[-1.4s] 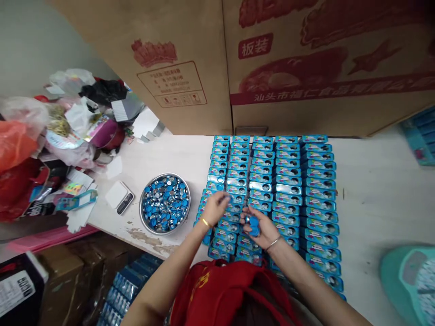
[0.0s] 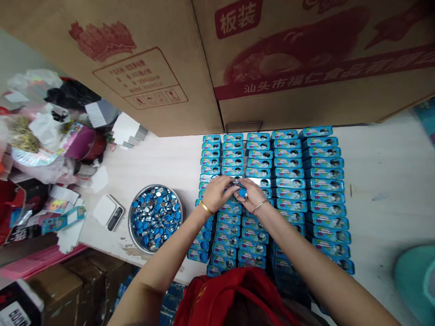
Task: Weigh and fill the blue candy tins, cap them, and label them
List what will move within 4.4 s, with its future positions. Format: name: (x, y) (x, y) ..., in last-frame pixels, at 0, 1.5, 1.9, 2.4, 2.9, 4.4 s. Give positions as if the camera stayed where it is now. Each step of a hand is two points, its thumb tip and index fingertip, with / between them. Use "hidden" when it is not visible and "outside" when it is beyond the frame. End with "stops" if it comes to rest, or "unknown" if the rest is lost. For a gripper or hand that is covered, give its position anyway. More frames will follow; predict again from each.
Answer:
handful of blue metal caps: (241, 191) (233, 188) (241, 190) (238, 187) (244, 189) hidden
left hand: (238, 187)/(236, 185) (228, 181)/(228, 180) (215, 162)/(209, 160) (234, 186)/(234, 182) (214, 153)/(209, 153) (216, 154)/(209, 152)
right hand: (236, 176)/(240, 180) (233, 173)/(227, 177) (236, 177)/(233, 178) (234, 175)/(238, 168) (241, 167)/(239, 166) (232, 188)/(231, 188)

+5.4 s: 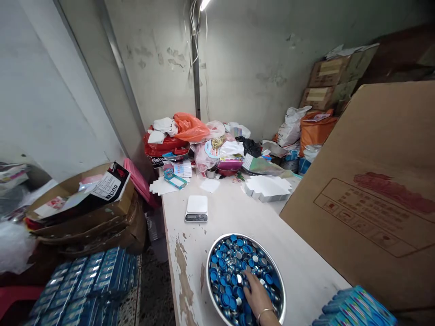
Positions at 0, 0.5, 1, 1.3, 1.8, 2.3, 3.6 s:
handful of blue metal caps: hidden (258, 307) outside outside outside outside outside
right hand: (245, 287)/(240, 271) (256, 282)/(253, 281) outside outside outside outside outside

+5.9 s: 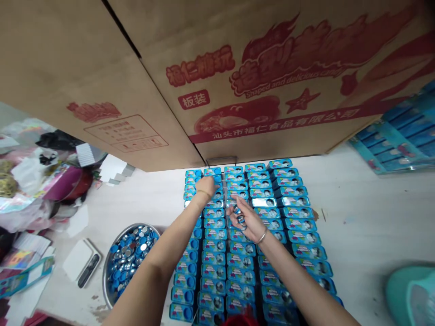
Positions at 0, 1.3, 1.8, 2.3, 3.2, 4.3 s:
handful of blue metal caps: (239, 216) hidden hidden (245, 244) (238, 244) (238, 254)
left hand: (221, 189)/(217, 185) (219, 194)/(205, 173) (232, 221)/(230, 221) (222, 204)/(215, 201) (234, 237)/(235, 238) (235, 247)/(234, 244)
right hand: (236, 200)/(232, 197) (214, 210)/(216, 196) unknown

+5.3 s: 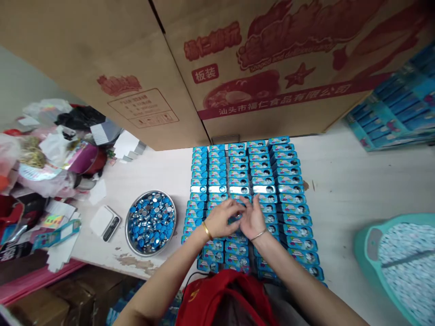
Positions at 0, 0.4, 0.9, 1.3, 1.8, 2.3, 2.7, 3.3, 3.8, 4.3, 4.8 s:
handful of blue metal caps: hidden hidden hidden hidden hidden (159, 230) (183, 248) (252, 275) (251, 252) (244, 256) (252, 252)
left hand: (240, 218)/(243, 209) (224, 198)/(225, 197) (227, 200)/(221, 198) (156, 256)/(159, 256) (167, 281)/(173, 283) (156, 264)/(156, 256) (182, 266)/(184, 262) (220, 211)/(219, 211) (227, 207)/(220, 205) (236, 248)/(242, 246) (221, 215)/(223, 215)
right hand: (259, 194)/(241, 197) (254, 197)/(243, 197) (237, 203)/(233, 201) (157, 247)/(155, 228) (169, 244)/(163, 237) (149, 221)/(152, 223) (180, 235)/(178, 239) (246, 253)/(245, 260) (247, 231)/(242, 242) (239, 236)/(234, 244) (246, 241)/(246, 235)

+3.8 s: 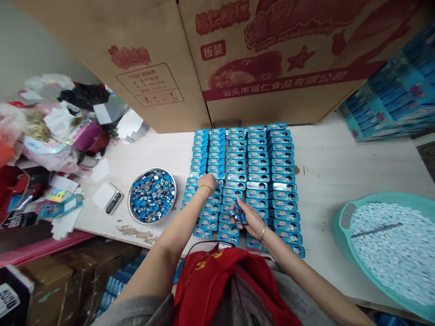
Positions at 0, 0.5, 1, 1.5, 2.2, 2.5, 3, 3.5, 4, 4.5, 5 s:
handful of blue metal caps: (239, 215) (233, 219) (240, 216) (240, 215) (236, 214) (240, 219) (240, 216) (239, 225) (241, 236) stops
left hand: (222, 183)/(215, 182) (227, 214)/(232, 212) (216, 190)/(218, 190) (222, 192)/(218, 192) (224, 203)/(222, 204) (220, 198)/(216, 199) (221, 198)/(215, 202) (234, 220)/(234, 214) (219, 207)/(214, 208) (237, 228)/(236, 224) (217, 216)/(212, 218)
right hand: (238, 198)/(233, 207) (230, 203)/(226, 211) (236, 207)/(236, 204) (237, 202)/(238, 201) (234, 204)/(234, 204) (239, 205)/(240, 206) (237, 205)/(239, 207) (235, 213)/(238, 214) (239, 219)/(235, 224) (235, 217)/(232, 233) (235, 227)/(237, 226)

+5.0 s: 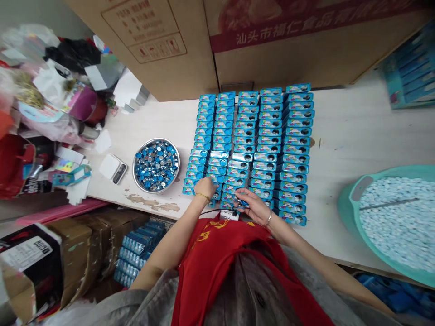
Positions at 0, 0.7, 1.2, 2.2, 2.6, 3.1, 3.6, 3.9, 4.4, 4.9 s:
handful of blue metal caps: (241, 204) (237, 221) (241, 225) (240, 222) (243, 222) (255, 224) (257, 223) (255, 220) (260, 217) (253, 211)
left hand: (218, 186)/(213, 187) (228, 212)/(229, 211) (218, 196)/(212, 193) (212, 204)/(208, 205) (231, 210)/(227, 203) (231, 207)/(232, 207) (238, 208)/(234, 206) (246, 210)/(243, 204) (239, 199)/(235, 198) (256, 208)/(255, 205)
right hand: (236, 194)/(238, 194) (230, 210)/(231, 211) (236, 215)/(237, 213) (236, 211)/(235, 212) (237, 205)/(238, 215) (254, 205)/(252, 218) (254, 210)/(250, 214) (251, 208)/(253, 211) (258, 205)/(253, 200) (256, 194)/(252, 186)

